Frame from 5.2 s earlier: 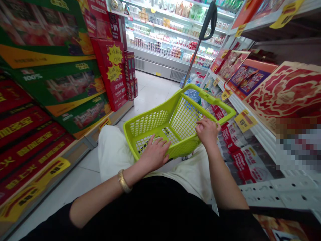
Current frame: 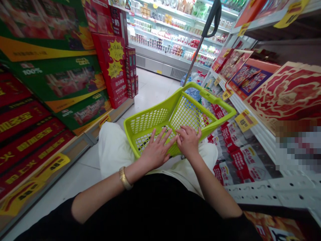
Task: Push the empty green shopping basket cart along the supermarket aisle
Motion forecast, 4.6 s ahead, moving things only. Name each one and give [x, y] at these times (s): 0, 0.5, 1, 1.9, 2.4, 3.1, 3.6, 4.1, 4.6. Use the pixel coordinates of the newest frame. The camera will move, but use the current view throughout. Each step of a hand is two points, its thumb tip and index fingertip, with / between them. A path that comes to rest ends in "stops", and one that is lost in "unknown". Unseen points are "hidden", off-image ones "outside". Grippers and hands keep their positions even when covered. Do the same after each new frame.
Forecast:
green shopping basket cart: [174, 121] [175, 122] [178, 120] [181, 122] stops
left hand: [170, 155]/[177, 137] [169, 153]/[175, 137] [163, 144]/[167, 130] [174, 127]/[172, 118] [172, 130]/[171, 119] stops
right hand: [179, 134]/[177, 132] [197, 124]/[195, 123] [200, 121]/[197, 121] [185, 128]/[183, 128] [202, 126]/[199, 125] [203, 124]/[200, 123] [183, 129]/[181, 128] [204, 124]/[201, 123] [196, 125]/[193, 124]

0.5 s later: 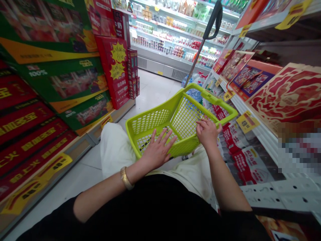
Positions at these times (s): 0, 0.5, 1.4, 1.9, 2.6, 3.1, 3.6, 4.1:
left hand: [170, 154]/[176, 137] [164, 145]/[167, 131] [175, 128]/[173, 118] [173, 130]/[172, 120] stops
right hand: [198, 124]/[196, 123] [200, 122]/[198, 122] [186, 129]/[184, 128] [202, 126]/[200, 126] [203, 125]/[201, 124] [184, 129]/[182, 128] [204, 125]/[202, 124] [197, 126]/[194, 125]

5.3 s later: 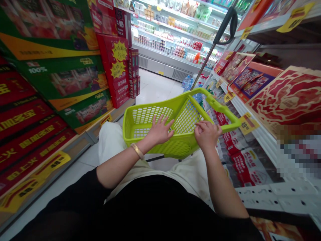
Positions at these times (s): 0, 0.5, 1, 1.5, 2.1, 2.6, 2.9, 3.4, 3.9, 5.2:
left hand: [173, 131]/[173, 121] [173, 131]/[173, 121] [166, 125]/[166, 114] [156, 131]/[156, 122] [157, 134]/[157, 124] [157, 133]/[156, 124] [160, 136]/[159, 125] [160, 134]/[158, 124] [159, 134]/[158, 125] [169, 143]/[168, 127]
right hand: [197, 126]/[194, 125] [199, 125]/[197, 124] [179, 130]/[177, 129] [177, 130]/[175, 130] [178, 131]/[176, 130] [164, 137]/[162, 135] [172, 134]/[170, 133] [174, 134]/[172, 132] [161, 138]/[159, 136] [166, 137]/[163, 135]

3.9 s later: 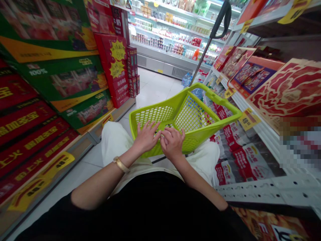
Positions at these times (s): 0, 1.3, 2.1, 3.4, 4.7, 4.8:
green shopping basket cart: [180, 120] [174, 117] [173, 117] [174, 116] [173, 114] [172, 114]
left hand: [160, 131]/[159, 123] [170, 141]/[169, 125] [172, 143]/[170, 126] [157, 127]/[161, 113] unknown
right hand: [162, 136]/[161, 133] [167, 135]/[164, 133] [169, 132]/[167, 130] [172, 135]/[169, 133] [171, 141]/[168, 140] [175, 138]/[171, 137]

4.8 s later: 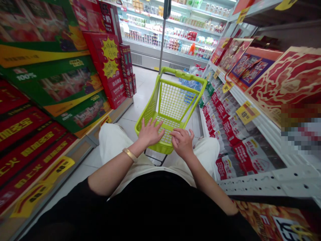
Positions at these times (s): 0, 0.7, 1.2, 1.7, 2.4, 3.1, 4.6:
left hand: [164, 130]/[162, 121] [166, 132]/[165, 124] [167, 132]/[165, 124] [170, 136]/[170, 127] [170, 135]/[169, 126] [165, 133]/[167, 124] [165, 133]/[168, 124]
right hand: [173, 137]/[170, 136] [175, 141]/[171, 138] [176, 139]/[172, 138] [181, 136]/[177, 135] [179, 139]/[175, 135] [182, 139]/[179, 136] [174, 141]/[172, 136]

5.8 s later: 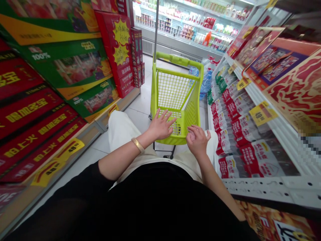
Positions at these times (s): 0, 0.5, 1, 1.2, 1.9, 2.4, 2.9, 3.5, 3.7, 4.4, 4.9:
green shopping basket cart: [175, 100] [173, 101] [166, 100] [164, 102] [159, 103] stops
left hand: [172, 128]/[176, 119] [173, 129]/[174, 121] [177, 135]/[179, 125] [178, 138]/[182, 125] [175, 120]/[177, 111] [175, 120]/[177, 112] [175, 119]/[177, 110] [174, 119]/[177, 110] [175, 119]/[178, 111] [177, 119]/[178, 111] [178, 118]/[178, 110]
right hand: [190, 134]/[188, 129] [192, 132]/[190, 128] [196, 129]/[193, 126] [188, 134]/[185, 130] [178, 144]/[175, 139] [169, 140]/[173, 126] [175, 147]/[175, 139] [178, 146]/[176, 141] [193, 135]/[190, 133] [191, 134]/[189, 131] [176, 143]/[177, 136]

